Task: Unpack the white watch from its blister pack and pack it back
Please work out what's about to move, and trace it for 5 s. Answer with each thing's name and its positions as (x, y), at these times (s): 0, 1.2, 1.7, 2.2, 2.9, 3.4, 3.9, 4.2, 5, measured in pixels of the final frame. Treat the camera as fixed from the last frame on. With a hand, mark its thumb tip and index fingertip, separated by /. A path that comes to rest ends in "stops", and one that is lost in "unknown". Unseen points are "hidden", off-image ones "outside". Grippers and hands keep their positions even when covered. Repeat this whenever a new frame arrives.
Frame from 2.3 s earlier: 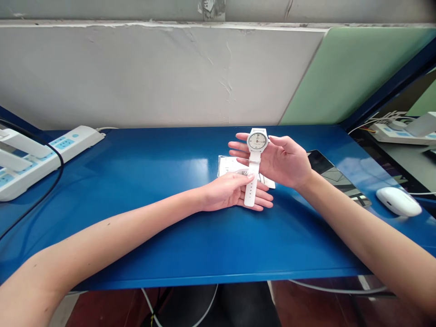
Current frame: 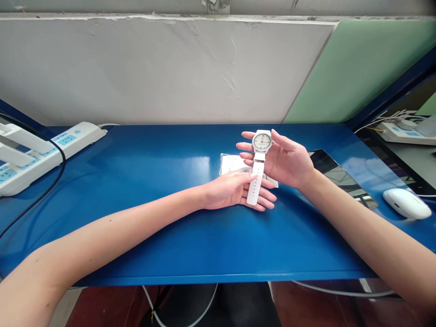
left hand: (262, 172)/(276, 189) (260, 173)/(275, 189) (263, 174)/(275, 189) (267, 177)/(268, 189) (265, 178)/(277, 186) (265, 184)/(278, 184) (265, 188)/(279, 186) (264, 188)/(278, 186) (261, 185)/(276, 184)
right hand: (269, 130)/(246, 134) (269, 131)/(245, 137) (270, 132)/(246, 134) (271, 131)/(264, 132) (265, 133)/(254, 129) (268, 132)/(255, 126) (266, 136)/(250, 135) stops

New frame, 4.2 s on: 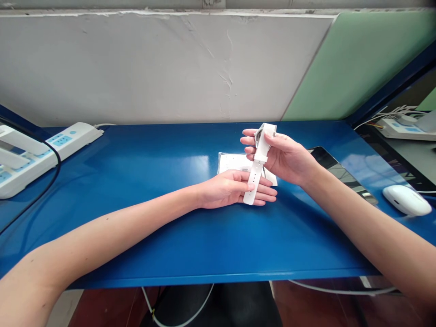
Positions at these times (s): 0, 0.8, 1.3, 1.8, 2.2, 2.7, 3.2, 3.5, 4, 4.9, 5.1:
white wristwatch: (264, 143) (263, 144) (262, 144) (263, 144) (265, 143) (267, 150) (247, 166) (246, 167) (253, 160) (259, 164) (258, 165)
left hand: (262, 187)/(276, 185) (258, 184)/(274, 182) (259, 186)/(276, 184) (260, 180)/(275, 185) (247, 157)/(273, 184) (263, 177)/(271, 179) (270, 184)/(261, 193) (268, 180)/(269, 190) (267, 180)/(274, 182) (267, 180)/(273, 188) (268, 180)/(272, 187)
right hand: (262, 133)/(248, 133) (261, 134)/(246, 135) (268, 126)/(247, 136) (270, 128)/(249, 133) (272, 124)/(259, 132) (271, 127)/(260, 138) (248, 153)/(239, 152) (246, 161)/(234, 154) (252, 150)/(245, 138) (262, 142)/(246, 140) (260, 144)/(244, 141)

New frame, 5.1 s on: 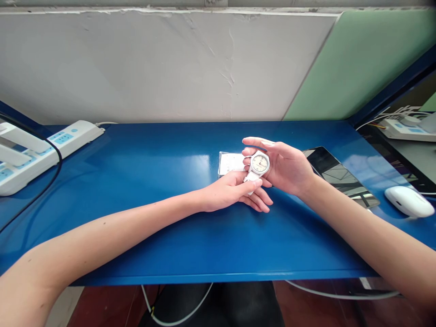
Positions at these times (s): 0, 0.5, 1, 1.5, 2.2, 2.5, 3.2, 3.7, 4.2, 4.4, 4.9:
white wristwatch: (259, 164) (258, 165) (260, 164) (260, 155) (258, 153) (257, 159) (255, 159) (256, 159) (257, 159) (257, 159) (260, 161)
left hand: (269, 180)/(273, 187) (270, 181)/(273, 188) (269, 182)/(278, 189) (249, 155)/(256, 180) (255, 158)/(268, 176) (270, 179)/(274, 183) (263, 170)/(273, 182) (261, 172)/(273, 183) (260, 172)/(274, 184) (260, 172)/(274, 184) (261, 166)/(267, 188)
right hand: (262, 143)/(246, 141) (259, 146)/(245, 143) (259, 148)/(245, 141) (266, 154)/(252, 133) (256, 147)/(248, 139) (254, 151)/(244, 138) (254, 151)/(242, 143) (258, 148)/(246, 138) (272, 131)/(246, 136) (271, 132)/(245, 136) (255, 144)/(246, 143)

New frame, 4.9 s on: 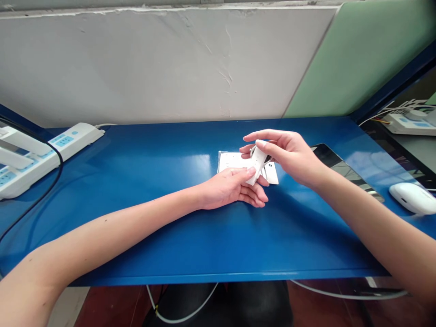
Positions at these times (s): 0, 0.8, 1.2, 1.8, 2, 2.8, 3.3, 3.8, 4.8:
white wristwatch: (259, 160) (268, 159) (265, 161) (268, 162) (267, 162) (258, 168) (258, 169) (258, 169) hidden
clear plastic watch pack with header card: (241, 163) (253, 170) stops
left hand: (259, 165)/(266, 187) (251, 173)/(256, 161) (251, 180)/(249, 157) (253, 179)/(250, 160) (253, 179)/(250, 161) stops
right hand: (253, 142)/(244, 141) (277, 151)/(272, 152) (274, 155)/(270, 157) (279, 153)/(275, 159) (277, 153)/(273, 159) (264, 160)/(261, 164) (268, 175)/(258, 173) (268, 169)/(265, 169) (270, 181)/(254, 155)

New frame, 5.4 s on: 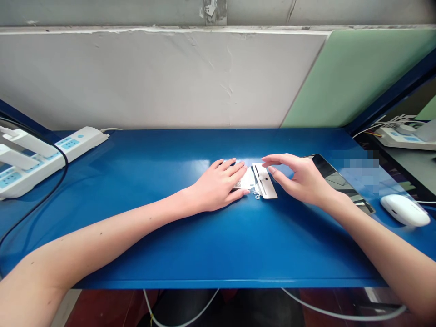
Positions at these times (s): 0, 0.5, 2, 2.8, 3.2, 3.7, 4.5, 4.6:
clear plastic watch pack with header card: (248, 180) (246, 180) (245, 181) (244, 181) (245, 181) (247, 177) (253, 179) (256, 183)
left hand: (248, 193)/(248, 170) (248, 191)/(249, 168) (248, 191)/(248, 169) (246, 192)/(250, 168) (247, 190)/(251, 169) (247, 184)/(256, 163) (246, 201)/(248, 180) (248, 196)/(246, 181)
right hand: (270, 170)/(261, 162) (261, 187)/(250, 175) (255, 192)/(245, 175) (247, 195)/(242, 172) (248, 196)/(243, 172) (267, 174)/(252, 157) (278, 170)/(272, 176) (277, 169)/(276, 181)

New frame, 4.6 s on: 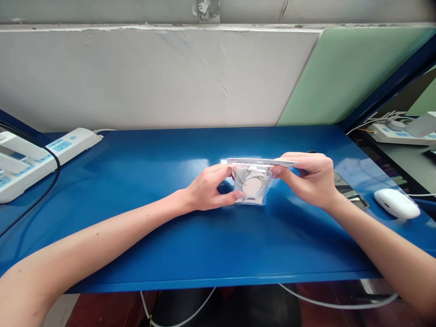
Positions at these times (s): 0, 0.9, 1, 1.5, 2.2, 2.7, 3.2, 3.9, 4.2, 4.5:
left hand: (244, 196)/(242, 180) (236, 176)/(234, 185) (238, 173)/(233, 184) (241, 171)/(232, 183) (239, 174)/(237, 179) (240, 176)/(238, 178) (241, 179)/(237, 175) (242, 181)/(240, 177) stops
right hand: (272, 168)/(271, 179) (266, 167)/(268, 178) (265, 168)/(269, 179) (263, 167)/(267, 176) (262, 166)/(269, 177) (262, 167)/(276, 178) (260, 168)/(274, 179) (262, 169)/(257, 159) (261, 169)/(257, 160) (260, 173)/(254, 163)

